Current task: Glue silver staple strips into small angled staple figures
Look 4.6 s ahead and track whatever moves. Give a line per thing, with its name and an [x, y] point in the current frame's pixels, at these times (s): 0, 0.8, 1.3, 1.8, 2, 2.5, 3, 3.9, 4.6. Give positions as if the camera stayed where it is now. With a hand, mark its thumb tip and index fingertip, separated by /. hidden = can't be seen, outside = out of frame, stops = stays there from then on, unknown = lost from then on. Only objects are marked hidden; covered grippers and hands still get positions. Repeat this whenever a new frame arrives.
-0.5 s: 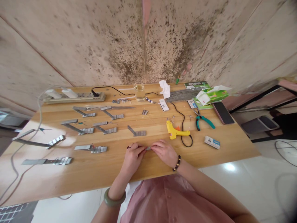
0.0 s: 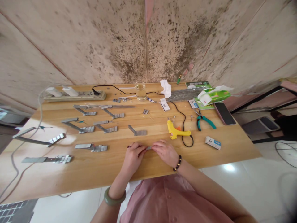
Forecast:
left hand: [145, 149]/[148, 148] [144, 149]/[148, 147] [141, 148]/[142, 147] [136, 148]/[138, 152] [137, 149]/[139, 152] [139, 149]/[142, 149] [139, 150]/[144, 146] stops
right hand: [153, 149]/[150, 150] [158, 145]/[153, 143] [158, 143]/[155, 143] stops

